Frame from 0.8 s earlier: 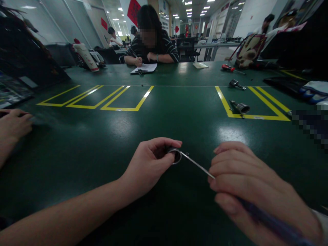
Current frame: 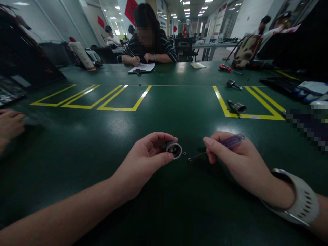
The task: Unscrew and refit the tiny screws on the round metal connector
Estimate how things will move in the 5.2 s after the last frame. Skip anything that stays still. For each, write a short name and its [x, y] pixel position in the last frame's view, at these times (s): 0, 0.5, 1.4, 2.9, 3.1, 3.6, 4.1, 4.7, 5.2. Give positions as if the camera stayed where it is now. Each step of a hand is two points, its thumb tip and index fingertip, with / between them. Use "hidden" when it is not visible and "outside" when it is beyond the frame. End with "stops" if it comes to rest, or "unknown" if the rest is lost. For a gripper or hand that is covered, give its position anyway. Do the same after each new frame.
round metal connector: [174, 150] [172, 146] [173, 157] [170, 138] [172, 140] [180, 147] [184, 152] [181, 150] [181, 149]
purple-handled screwdriver: [219, 146] [241, 194] [217, 198] [212, 161] [218, 161] [212, 162] [212, 182] [215, 156] [213, 159]
tiny metal screw: [189, 160] [184, 152] hidden hidden hidden hidden hidden hidden hidden
left hand: [177, 156]/[176, 141] [176, 151]/[173, 138] [177, 154]/[179, 148] [172, 143]/[169, 134] [174, 143]/[170, 135] [182, 155]/[179, 140] [187, 160]/[183, 144] [183, 157]/[181, 143] [182, 156]/[180, 142]
right hand: [203, 140]/[209, 158] [215, 185]/[216, 194] [196, 190]/[198, 196] [200, 157]/[205, 171] [204, 158]/[207, 171] [200, 160]/[204, 172] [200, 181]/[202, 191] [202, 149]/[207, 165] [199, 155]/[204, 172]

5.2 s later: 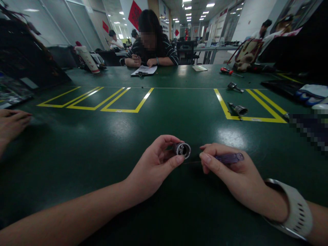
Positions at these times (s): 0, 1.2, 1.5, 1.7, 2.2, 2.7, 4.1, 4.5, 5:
round metal connector: [183, 150] [182, 153] [182, 156] [181, 158] [180, 159] [178, 159] [181, 124] [182, 129] [179, 128]
purple-handled screwdriver: [214, 160] [228, 173] [223, 183] [220, 187] [215, 200] [216, 208] [235, 139] [218, 143] [218, 137]
left hand: [185, 157]/[182, 144] [186, 160]/[184, 143] [185, 159]/[181, 149] [182, 158]/[181, 152] [179, 160]/[179, 155] [178, 156]/[178, 154] [194, 130]/[185, 122] [195, 132]/[186, 133] [193, 129]/[184, 131]
right hand: [201, 156]/[206, 173] [212, 174]/[211, 182] [205, 183]/[203, 188] [203, 187]/[203, 193] [197, 191]/[198, 199] [195, 195]/[197, 201] [227, 138]/[214, 140] [214, 147]/[207, 146] [216, 137]/[207, 138]

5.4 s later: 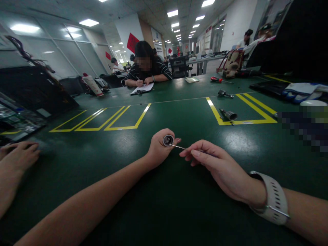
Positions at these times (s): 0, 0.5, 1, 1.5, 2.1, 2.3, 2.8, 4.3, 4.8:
purple-handled screwdriver: [194, 152] [194, 152] [195, 152] [197, 149] [196, 147] stops
left hand: [180, 140]/[173, 143] [179, 141]/[173, 145] [179, 142]/[173, 145] [182, 144]/[175, 147] [180, 143]/[174, 146] [181, 147]/[176, 149] stops
right hand: [191, 152]/[186, 153] [191, 152]/[186, 154] [191, 151]/[187, 154] [195, 146]/[189, 149] [194, 145]/[189, 146] [193, 147]/[189, 149] [195, 146]/[191, 150] [194, 143]/[191, 146] [193, 145]/[191, 147]

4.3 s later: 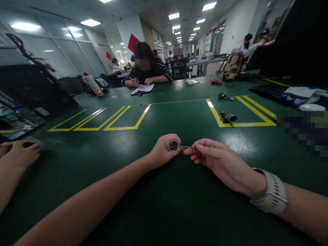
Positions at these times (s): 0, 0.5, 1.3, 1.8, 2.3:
right hand: [195, 145]/[192, 148] [195, 147]/[192, 148] [196, 146]/[192, 151] [197, 146]/[195, 151] [194, 153]/[189, 159]

